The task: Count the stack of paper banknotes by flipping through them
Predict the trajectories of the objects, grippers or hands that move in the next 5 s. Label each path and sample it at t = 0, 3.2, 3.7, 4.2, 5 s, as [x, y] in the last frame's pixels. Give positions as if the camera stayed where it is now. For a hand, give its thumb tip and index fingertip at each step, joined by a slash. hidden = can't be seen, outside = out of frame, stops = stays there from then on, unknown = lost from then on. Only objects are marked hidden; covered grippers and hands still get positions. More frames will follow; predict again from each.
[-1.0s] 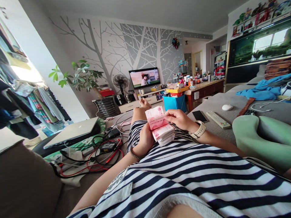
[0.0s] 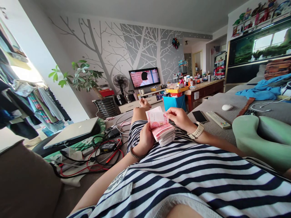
right hand: [165, 114]/[168, 118] [165, 117]/[168, 122] [164, 116]/[168, 120] [157, 106]/[159, 102] [163, 111]/[166, 117]

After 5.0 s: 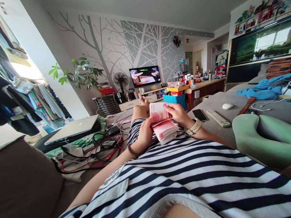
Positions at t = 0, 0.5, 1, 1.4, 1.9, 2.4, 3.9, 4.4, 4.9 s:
stack of paper banknotes: [162, 124] [161, 125] [159, 124] [159, 124] [158, 125] [159, 120] [160, 127] [164, 127] [147, 118]
left hand: [155, 117]/[156, 121] [147, 111]/[153, 117] [146, 110]/[159, 115] [150, 111]/[162, 117] [151, 111]/[161, 117] unknown
right hand: [164, 107]/[166, 113] [167, 111]/[166, 116] [165, 123]/[159, 118] [163, 127]/[157, 122] [159, 127]/[151, 122] [159, 124]/[155, 122] unknown

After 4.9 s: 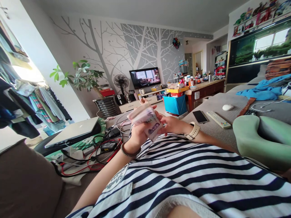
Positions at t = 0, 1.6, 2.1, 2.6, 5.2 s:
left hand: [151, 124]/[154, 108] [145, 119]/[146, 106] unknown
right hand: [158, 132]/[157, 126] [156, 132]/[156, 126] [157, 138]/[157, 127] stops

